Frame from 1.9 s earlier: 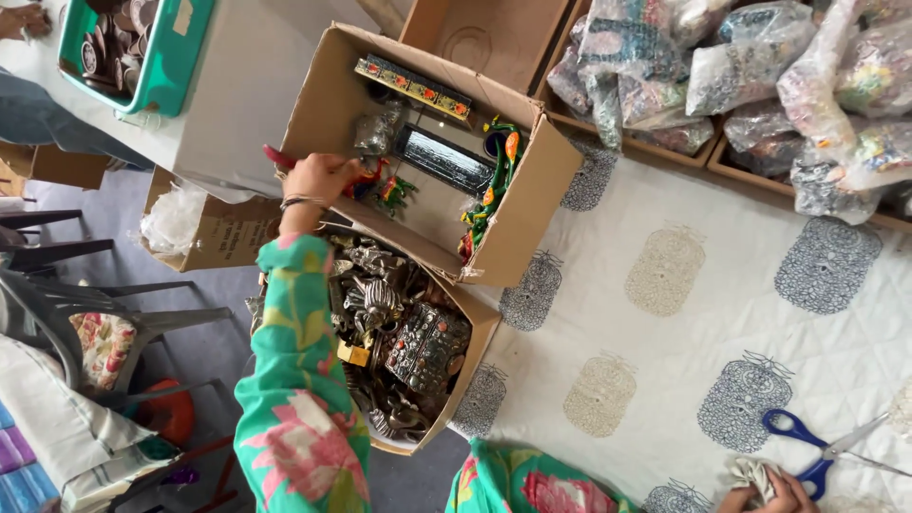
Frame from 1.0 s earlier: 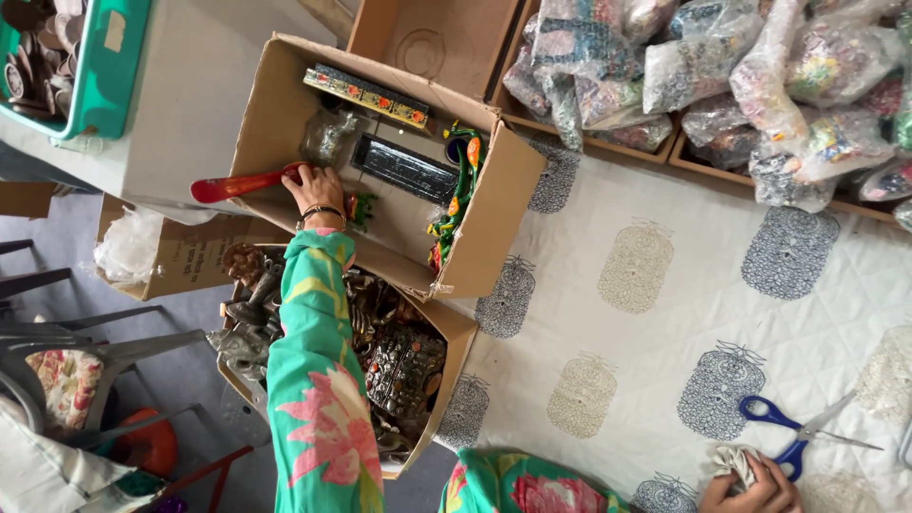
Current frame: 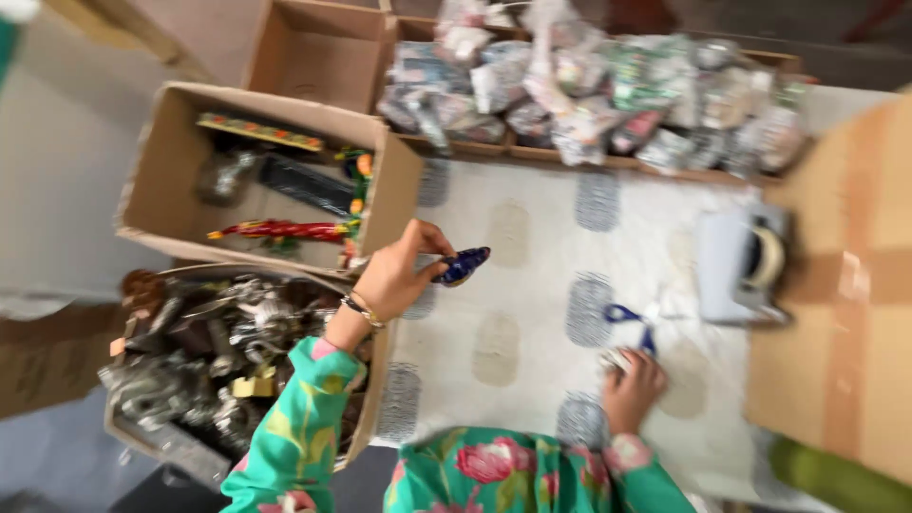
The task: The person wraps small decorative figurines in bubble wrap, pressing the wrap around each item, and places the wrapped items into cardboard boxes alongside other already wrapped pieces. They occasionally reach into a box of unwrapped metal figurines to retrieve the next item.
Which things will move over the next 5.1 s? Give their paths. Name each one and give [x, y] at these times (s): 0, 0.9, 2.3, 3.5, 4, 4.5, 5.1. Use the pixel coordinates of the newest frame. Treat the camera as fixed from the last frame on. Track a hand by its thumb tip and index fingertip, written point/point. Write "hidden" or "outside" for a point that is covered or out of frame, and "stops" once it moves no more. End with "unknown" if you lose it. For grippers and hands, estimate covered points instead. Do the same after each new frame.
blue painted elephant figurine: [460, 265] [604, 303] [604, 303] [604, 303] [599, 305] [562, 325] [555, 331]
small white wiping cloth: [614, 362] [657, 400] hidden hidden hidden [583, 367] [568, 339]
left hand: [445, 266]/[435, 240] [505, 350]/[482, 303] [510, 350]/[489, 304] [508, 348]/[485, 305] [506, 352]/[485, 304] [536, 342]/[514, 305] [539, 338]/[537, 326]
right hand: [616, 366]/[624, 350] [670, 394]/[660, 386] outside outside [578, 330]/[614, 282] [568, 367]/[601, 360] [585, 345]/[584, 325]

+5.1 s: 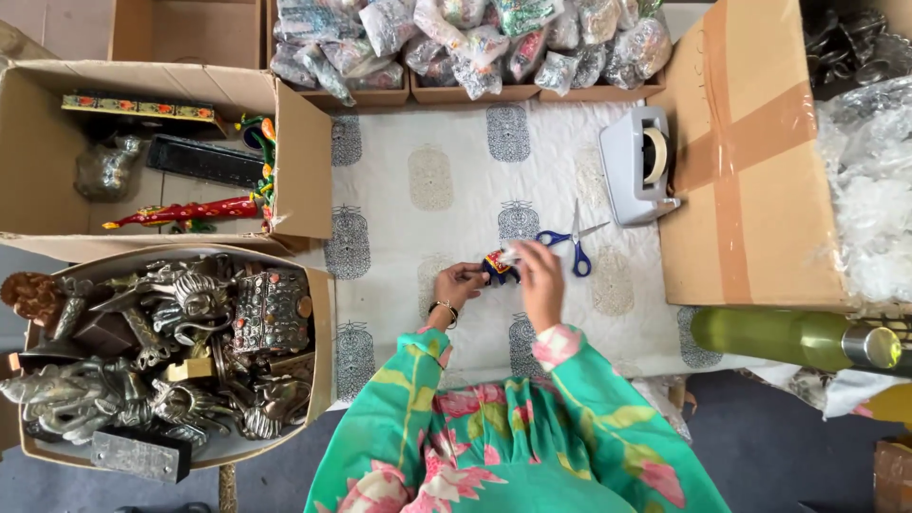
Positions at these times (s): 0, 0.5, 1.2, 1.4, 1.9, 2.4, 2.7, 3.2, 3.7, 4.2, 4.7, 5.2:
small white wiping cloth: [510, 256] [515, 256] [512, 261] [526, 272] [527, 263] [529, 269] [502, 258] [535, 248] [558, 263] [497, 268] [530, 259] [525, 253]
left hand: [486, 276]/[482, 268] [488, 280]/[487, 272] [488, 276]/[487, 274] [488, 276]/[487, 274] [489, 276]/[487, 274] [490, 277]/[488, 274] [490, 274]/[491, 270] [476, 259]/[487, 263] [486, 271]/[486, 265] [490, 281]/[486, 274] stops
right hand: [526, 259]/[521, 239] [533, 260]/[524, 244] [536, 265]/[529, 243] [537, 277]/[531, 265] [543, 269]/[534, 256] [542, 275]/[533, 262] [514, 270]/[511, 249] [518, 252]/[526, 249] [545, 264]/[558, 266] [509, 279]/[499, 259] [536, 267]/[528, 250] [525, 268]/[521, 261]

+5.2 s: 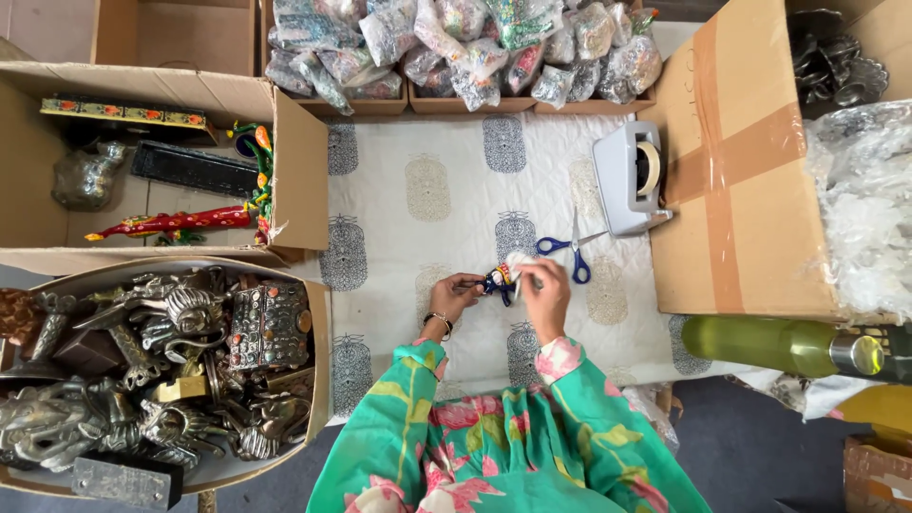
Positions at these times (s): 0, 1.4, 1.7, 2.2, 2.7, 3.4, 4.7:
small white wiping cloth: [519, 264] [527, 284] [507, 272] [522, 262] [543, 282] [507, 277] [527, 281]
right hand: [519, 278]/[514, 272] [530, 288]/[523, 285] [518, 277]/[507, 268] [537, 268]/[533, 256] [552, 292]/[547, 281] [520, 290]/[507, 271] [531, 290]/[526, 280]

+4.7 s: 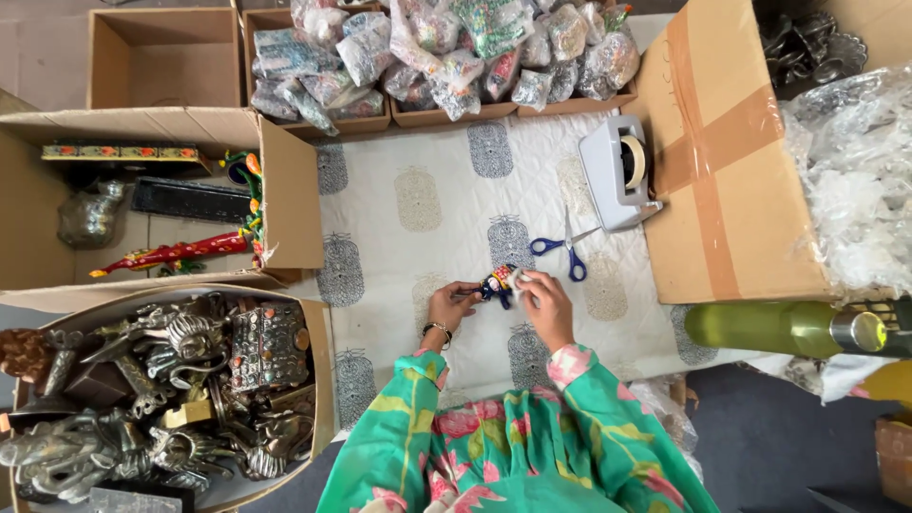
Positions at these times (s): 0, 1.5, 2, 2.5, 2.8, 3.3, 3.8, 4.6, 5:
small white wiping cloth: [520, 284] [530, 291] [519, 294] [508, 286] [531, 289] [520, 276] [500, 281] [508, 298] [496, 298]
right hand: [525, 293]/[519, 283] [539, 297]/[531, 287] [524, 304]/[518, 295] [519, 297]/[507, 279] [533, 299]/[526, 287] [527, 283]/[519, 267] [501, 283]/[499, 273] [514, 310]/[505, 297] [500, 308]/[496, 297]

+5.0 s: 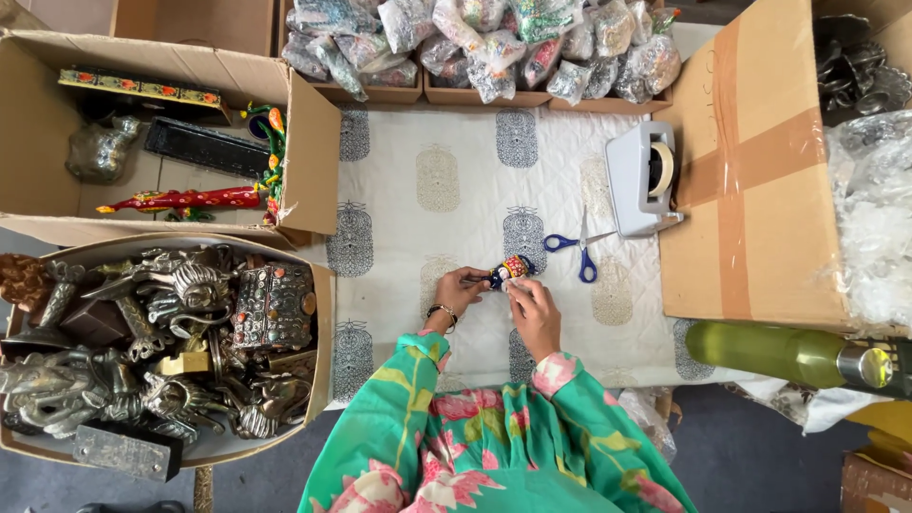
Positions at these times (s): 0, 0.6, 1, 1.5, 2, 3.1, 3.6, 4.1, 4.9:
small white wiping cloth: [510, 286] [542, 271] [539, 277] [533, 266] [516, 271] [517, 266] [513, 269] [529, 269] [512, 270]
left hand: [488, 285]/[488, 275] [489, 284]/[489, 275] [491, 281]/[490, 271] [490, 285]/[490, 275] [489, 285]/[489, 276] [491, 284]/[491, 275] [491, 283]/[491, 275] [478, 263]/[487, 271] [497, 290]/[491, 275]
right hand: [513, 296]/[511, 286] [547, 269]/[544, 257] [543, 278]/[541, 268] [542, 265]/[534, 257] [520, 280]/[512, 268] [527, 275]/[525, 265] [517, 276]/[526, 254] [515, 275]/[527, 254] [517, 279]/[512, 263]

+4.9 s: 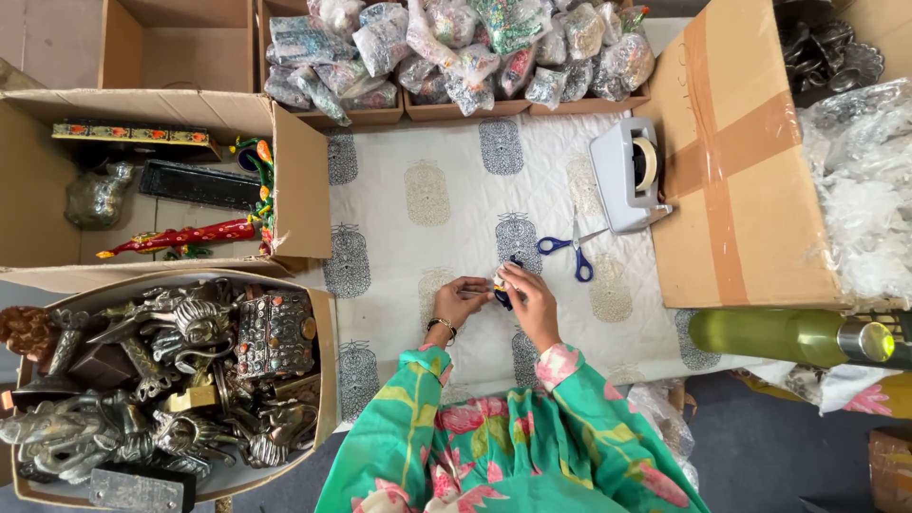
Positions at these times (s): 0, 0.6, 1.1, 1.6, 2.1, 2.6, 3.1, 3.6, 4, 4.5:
blue painted elephant figurine: [506, 286] [507, 284] [506, 284] [504, 287] [492, 288] [486, 275] [492, 273] stops
small white wiping cloth: [502, 275] [521, 273] [511, 271] [510, 271] [493, 295] [507, 279] [504, 262] [505, 265] [527, 264] [514, 272]
left hand: [491, 296]/[485, 282] [485, 290]/[484, 283] [481, 287]/[483, 282] [480, 284]/[483, 282] [470, 274]/[479, 272] [464, 272]/[472, 270] [480, 287]/[479, 270] stops
right hand: [507, 283]/[501, 268] [526, 277]/[521, 265] [519, 277]/[510, 261] [493, 307]/[505, 266] [502, 302]/[492, 290] [512, 284]/[502, 276] [510, 284]/[495, 265] [513, 275]/[505, 263] [528, 261]/[525, 253] [521, 273]/[515, 262]

